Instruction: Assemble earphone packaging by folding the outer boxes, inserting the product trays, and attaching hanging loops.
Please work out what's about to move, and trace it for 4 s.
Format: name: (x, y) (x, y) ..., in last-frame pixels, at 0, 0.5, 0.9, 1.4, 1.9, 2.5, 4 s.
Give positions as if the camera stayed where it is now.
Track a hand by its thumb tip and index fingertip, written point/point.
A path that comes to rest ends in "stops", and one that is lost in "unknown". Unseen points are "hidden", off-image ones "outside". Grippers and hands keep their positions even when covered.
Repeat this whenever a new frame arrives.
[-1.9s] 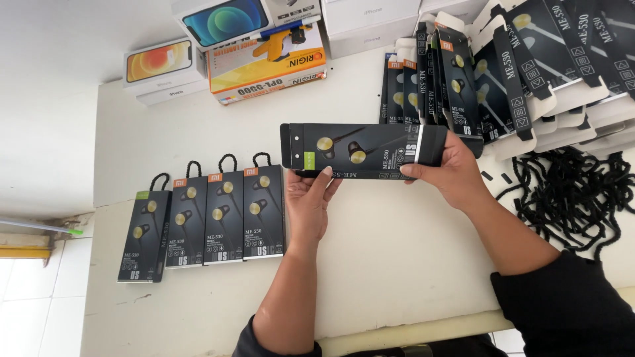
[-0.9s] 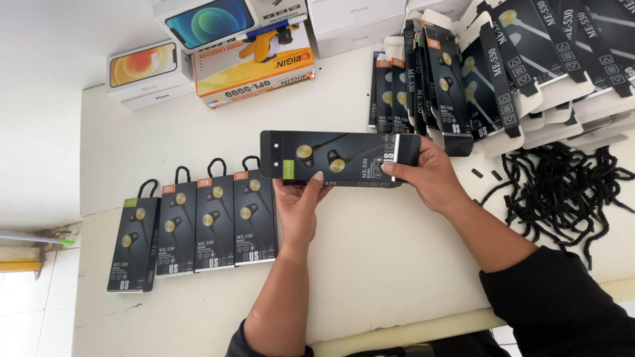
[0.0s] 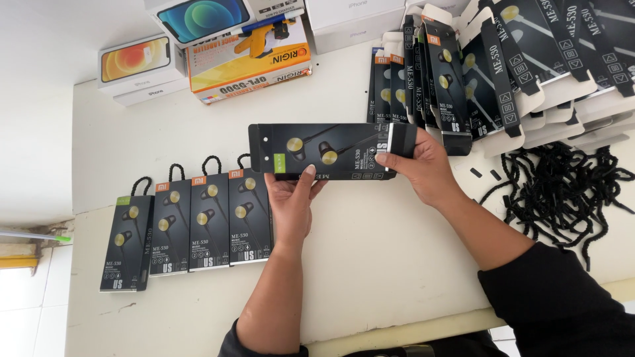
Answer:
black ME-530 earphone box with green label: (332, 151) (364, 175) (362, 157) (379, 162) (356, 128) (328, 139) (370, 126)
left hand: (310, 169)/(286, 157) (341, 184)/(284, 144) (355, 189)/(345, 163) (364, 203)/(358, 169) (353, 190)/(315, 148) (331, 174)/(328, 154) (342, 191)/(324, 159)
right hand: (375, 157)/(385, 134) (386, 180)/(378, 152) (375, 169)/(376, 152) (391, 157)/(386, 143) (378, 184)/(376, 155) (376, 207)/(372, 155) (403, 172)/(391, 160)

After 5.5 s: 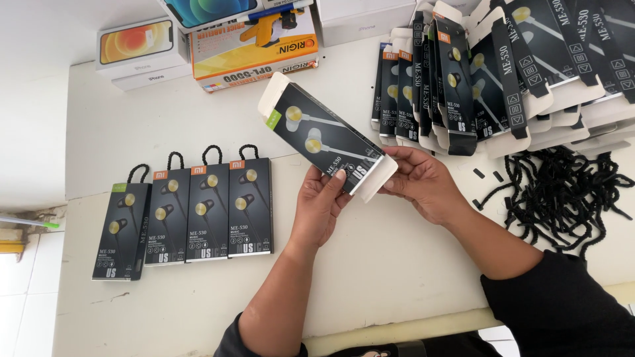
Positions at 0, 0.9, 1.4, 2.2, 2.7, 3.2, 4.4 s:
black ME-530 earphone box with green label: (325, 137) (321, 140) (322, 144) (327, 149) (324, 160) (340, 164) (402, 145)
left hand: (344, 172)/(339, 159) (338, 170)/(334, 159) (351, 176)/(339, 162) (363, 179)/(345, 167) (368, 182)/(350, 172) (375, 181)/(361, 166) (354, 182)/(329, 143)
right hand: (386, 187)/(384, 150) (381, 181)/(387, 162) (383, 178)/(393, 165) (375, 181)/(389, 164) (381, 178)/(393, 165) (378, 185)/(393, 166) (409, 167)/(423, 137)

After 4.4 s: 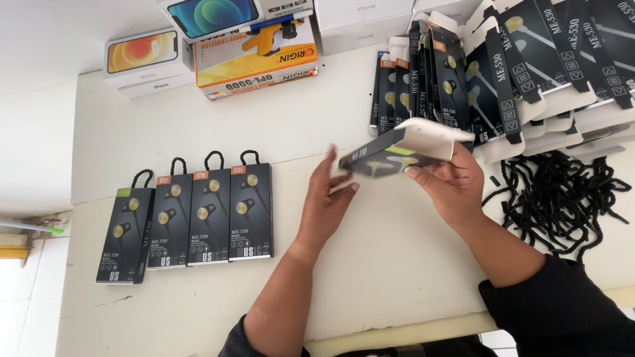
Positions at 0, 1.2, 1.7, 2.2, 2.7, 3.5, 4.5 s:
black ME-530 earphone box with green label: (402, 151) (341, 149) (338, 154) (324, 158) (327, 156) (361, 167) (383, 164)
left hand: (355, 187)/(330, 149) (331, 171)/(319, 150) (340, 172)/(331, 153) (333, 173)/(327, 168) (347, 178)/(326, 163) (363, 188)/(335, 158) (472, 218)/(482, 187)
right hand: (409, 172)/(422, 143) (388, 187)/(385, 171) (390, 172)/(392, 156) (373, 189)/(377, 184) (366, 198)/(372, 193) (375, 219)/(370, 214) (493, 179)/(485, 163)

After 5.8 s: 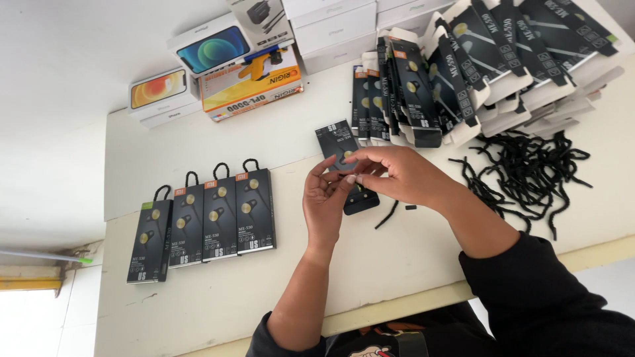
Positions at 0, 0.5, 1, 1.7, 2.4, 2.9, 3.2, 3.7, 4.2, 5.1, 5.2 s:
short black braided cord: (352, 177) (350, 179) (352, 183) (352, 186) (337, 183) (371, 177) (366, 186) (353, 185) (352, 191) (362, 171) (361, 173)
left hand: (352, 176)/(334, 158) (343, 176)/(344, 175) (353, 184)/(351, 182) (347, 184)/(350, 183) (313, 177)/(315, 175) (369, 196)/(360, 175) (368, 194)/(363, 180) (350, 187)/(346, 186) (358, 191)/(352, 190) (363, 210)/(324, 177) (349, 206)/(319, 174)
right hand: (360, 181)/(347, 160) (357, 189)/(354, 177) (356, 184)/(352, 185) (358, 190)/(354, 188) (365, 199)/(362, 185) (376, 178)/(377, 147) (369, 191)/(371, 156) (360, 188)/(355, 178) (358, 191)/(356, 186) (376, 168)/(369, 159) (374, 172)/(369, 161)

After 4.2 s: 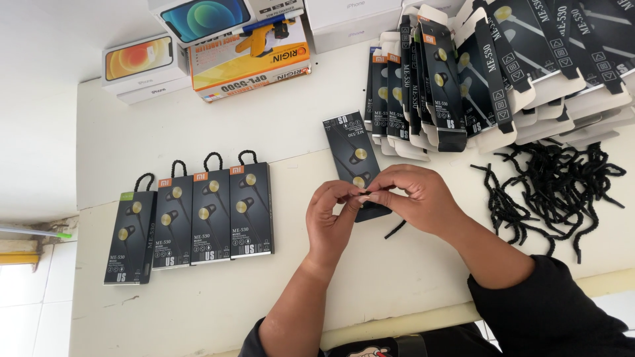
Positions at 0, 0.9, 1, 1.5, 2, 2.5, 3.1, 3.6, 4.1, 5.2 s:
black ME-530 earphone box with green label: (355, 163) (357, 165) (354, 157) (346, 137) (346, 139) (347, 138) (350, 136) (351, 135) (350, 138) (342, 133)
short black braided cord: (362, 194) (375, 171) (373, 172) (362, 175) (362, 176) (365, 183) (362, 187) stops
left hand: (369, 193)/(362, 193) (372, 214)/(328, 172) (356, 208)/(324, 169) (340, 195)/(315, 162) (343, 197)/(316, 163) (345, 197)/(322, 164) (350, 199)/(332, 166) (356, 201)/(346, 173) (347, 192)/(339, 169) (351, 192)/(305, 165)
right hand: (370, 195)/(368, 189) (391, 169)/(384, 158) (389, 173)/(384, 160) (378, 178)/(376, 160) (364, 186)/(361, 164) (361, 186)/(355, 170) (366, 189)/(363, 185) (367, 183)/(365, 182) (362, 190)/(362, 176) (359, 193)/(354, 177)

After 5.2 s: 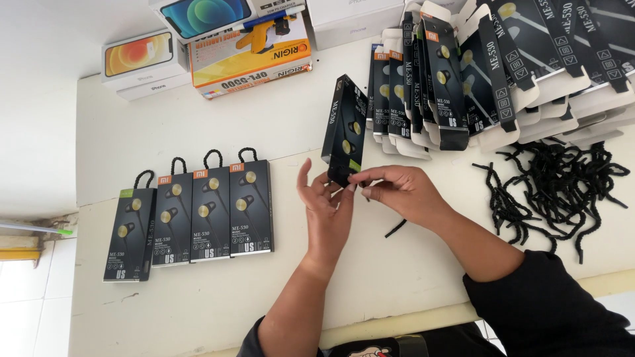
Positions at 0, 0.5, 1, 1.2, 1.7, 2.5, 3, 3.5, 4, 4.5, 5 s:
black ME-530 earphone box with green label: (344, 131) (347, 130) (349, 132) (351, 129) (346, 130) (340, 156) (342, 166) (329, 173) (374, 187) (376, 159) (358, 165)
short black braided cord: (361, 182) (373, 163) (369, 169) (367, 166) (362, 164) (365, 191) (388, 172) (388, 168) (390, 152) (425, 133) (412, 142)
left hand: (353, 190)/(307, 163) (356, 193)/(321, 160) (359, 196)/(328, 160) (353, 199)/(326, 160) (352, 190)/(311, 159) (366, 191)/(345, 160) (379, 199)/(357, 173) (368, 195)/(350, 170) (373, 205)/(367, 196) (322, 187)/(293, 168) (309, 176)/(306, 173)
right hand: (362, 191)/(356, 176) (377, 171)/(380, 145) (369, 183)/(372, 155) (367, 182)/(370, 157) (359, 196)/(365, 151) (384, 193)/(374, 162) (395, 172)/(401, 159) (404, 192)/(391, 149) (404, 185)/(422, 169) (417, 164)/(440, 164) (421, 144)/(430, 127)

